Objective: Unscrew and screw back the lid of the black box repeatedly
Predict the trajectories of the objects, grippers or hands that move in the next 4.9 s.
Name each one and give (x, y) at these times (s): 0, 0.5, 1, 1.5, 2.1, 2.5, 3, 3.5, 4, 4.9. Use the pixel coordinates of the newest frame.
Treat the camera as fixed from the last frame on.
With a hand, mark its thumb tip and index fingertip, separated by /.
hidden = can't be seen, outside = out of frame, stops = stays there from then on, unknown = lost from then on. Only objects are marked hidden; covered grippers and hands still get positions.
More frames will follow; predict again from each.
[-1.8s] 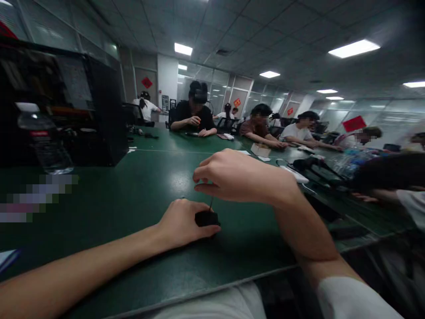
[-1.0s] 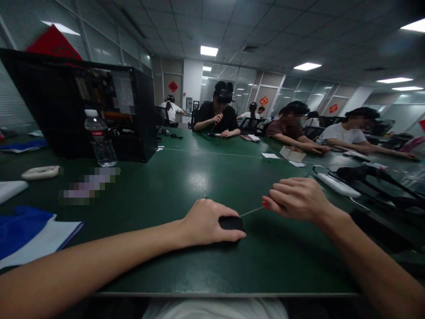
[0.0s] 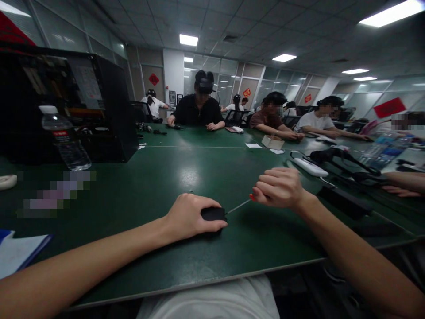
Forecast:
orange and black screwdriver: (253, 197) (253, 198) (255, 200) (254, 215) (231, 220) (247, 202) (245, 198) (229, 197) (224, 197) (220, 195)
flat black lid: (212, 213) (212, 212) (212, 213) (212, 213) (212, 213) (210, 209) (209, 209) (209, 207) (209, 207) (205, 205)
left hand: (225, 225)/(221, 211) (225, 225)/(221, 211) (226, 225)/(222, 211) (226, 227)/(221, 211) (226, 225)/(221, 210) (223, 219)/(218, 207) (222, 220)/(217, 206) (221, 220)/(217, 205) (220, 219)/(217, 204) (214, 217)/(215, 200)
right hand: (251, 187)/(267, 193) (250, 188)/(267, 194) (251, 194)/(272, 200) (250, 205)/(277, 218) (239, 221)/(272, 240) (241, 194)/(267, 202) (239, 188)/(250, 196) (224, 189)/(231, 197) (223, 195)/(230, 196) (220, 197)/(227, 196)

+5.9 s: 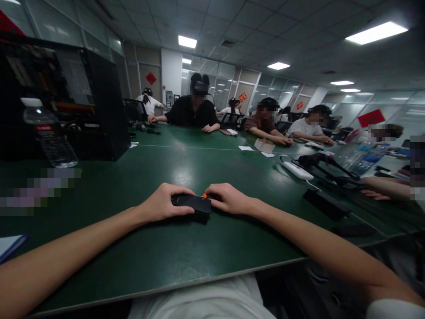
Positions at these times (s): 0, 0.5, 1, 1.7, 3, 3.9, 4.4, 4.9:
orange and black screwdriver: (205, 196) (214, 188) (206, 222) (206, 222) (206, 222) (206, 222) (206, 222) (208, 225)
black box with circuit board: (195, 214) (197, 209) (191, 208) (275, 162) hidden (288, 175) stops
flat black lid: (193, 203) (196, 186) (183, 173) (205, 202) (257, 153) (287, 170) stops
left hand: (194, 211)/(195, 198) (198, 191)/(197, 189) (184, 172)/(187, 177) (204, 205)/(203, 201) (201, 195)/(204, 194) (205, 203)/(205, 208) (205, 204)/(205, 209) (201, 228)/(214, 222)
right hand: (207, 201)/(204, 199) (214, 193)/(212, 190) (194, 225)/(188, 196) (274, 165)/(278, 157) (253, 158)/(251, 154) (286, 172)/(289, 172) (281, 171)/(282, 167) (282, 170)/(284, 166)

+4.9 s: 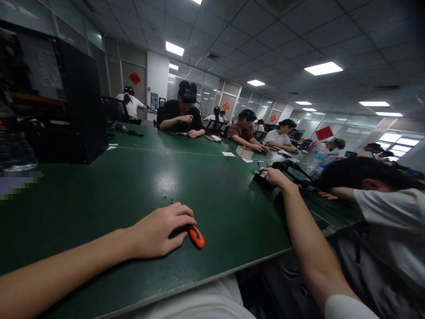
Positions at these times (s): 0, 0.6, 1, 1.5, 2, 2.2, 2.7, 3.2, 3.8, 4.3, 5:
orange and black screwdriver: (192, 230) (194, 224) (180, 189) (193, 185) (203, 184) (201, 185) (200, 191) (200, 190) (210, 179) (210, 175) (207, 179)
black box with circuit board: (279, 204) (286, 204) (204, 208) (186, 212) (187, 213) (187, 214) (187, 215) (186, 216) (187, 219) stops
flat black lid: (280, 198) (287, 199) (204, 202) (186, 206) (187, 207) (187, 208) (187, 208) (187, 210) stops
left hand: (185, 234)/(199, 228) (184, 221)/(192, 222) (175, 194)/(184, 187) (186, 211)/(187, 180) (188, 219)/(192, 200) (189, 219)/(193, 202) (190, 219)/(193, 202) (189, 219)/(192, 203) (191, 219)/(194, 207) stops
right hand: (260, 175)/(261, 172) (285, 201)/(290, 202) (208, 216)/(210, 202) (199, 187)/(192, 188) (206, 180)/(201, 183) (202, 184)/(198, 185) (197, 186)/(191, 197) (194, 196)/(184, 189) (208, 176)/(204, 179) (209, 172)/(204, 173) (207, 174)/(201, 175)

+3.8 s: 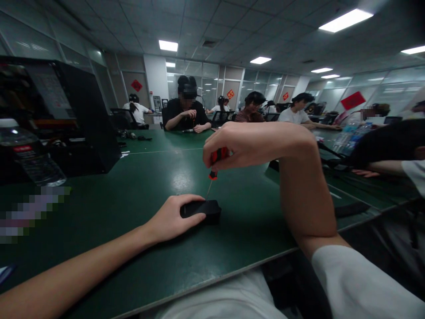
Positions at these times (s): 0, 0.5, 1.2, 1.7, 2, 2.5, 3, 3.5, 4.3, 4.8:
orange and black screwdriver: (214, 173) (216, 168) (214, 173) (208, 172) (209, 175) (202, 176) (219, 185) (240, 207) (237, 207) (211, 201)
flat black lid: (202, 207) (201, 208) (202, 208) (201, 208) (203, 209) (193, 209) stops
left hand: (205, 215)/(206, 202) (204, 215)/(206, 202) (205, 215)/(208, 202) (204, 216)/(207, 202) (204, 215)/(207, 202) (191, 217)/(198, 204) (207, 216)/(205, 207) (207, 215)/(205, 206) (207, 219)/(205, 207) (206, 220)/(205, 205)
right hand: (214, 170)/(211, 174) (216, 165)/(211, 167) (214, 168)/(208, 169) (204, 173)/(195, 172) (211, 172)/(189, 175) (199, 185)/(195, 181) (225, 187)/(219, 193) (255, 209)/(238, 209) (240, 211)/(230, 207) (207, 203)/(209, 197)

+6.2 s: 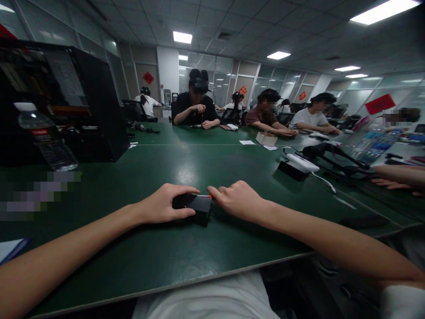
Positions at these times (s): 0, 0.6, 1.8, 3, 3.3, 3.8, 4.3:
orange and black screwdriver: (211, 196) (207, 194) (207, 188) stops
black box with circuit board: (195, 212) (195, 215) (188, 211) (189, 209) (188, 209) (186, 211) (184, 213)
flat black lid: (194, 202) (195, 203) (190, 177) (193, 179) stops
left hand: (195, 214)/(201, 195) (198, 212)/(201, 198) (193, 180)/(193, 184) (194, 184)/(198, 187) (194, 183)/(194, 191) stops
right hand: (217, 196)/(213, 193) (210, 202)/(207, 197) (195, 235)/(185, 204) (194, 224)/(184, 202) (195, 224)/(183, 199) (196, 224)/(184, 204) (197, 225)/(185, 205)

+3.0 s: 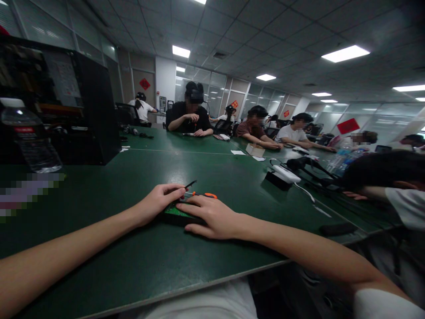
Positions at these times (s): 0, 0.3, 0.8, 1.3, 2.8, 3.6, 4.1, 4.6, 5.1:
black box with circuit board: (183, 215) (182, 215) (181, 216) (180, 218) (217, 199) (309, 200) (313, 202) stops
flat black lid: (187, 186) (187, 186) (186, 187) (186, 188) (186, 185) (188, 189) (192, 203) (192, 207) (275, 185)
left hand: (188, 190)/(190, 194) (188, 190)/(187, 198) (188, 190)/(187, 199) (187, 191)/(188, 198) (188, 188)/(189, 193) (190, 196)/(189, 190) (194, 213)/(199, 196) (194, 211)/(199, 205) (197, 207)/(198, 208)
right hand: (186, 231)/(176, 209) (187, 231)/(176, 205) (188, 232)/(176, 211) (189, 232)/(177, 212) (220, 208)/(211, 196) (307, 201)/(307, 191) (207, 219)/(197, 194) (199, 218)/(190, 203) (277, 191)/(268, 179)

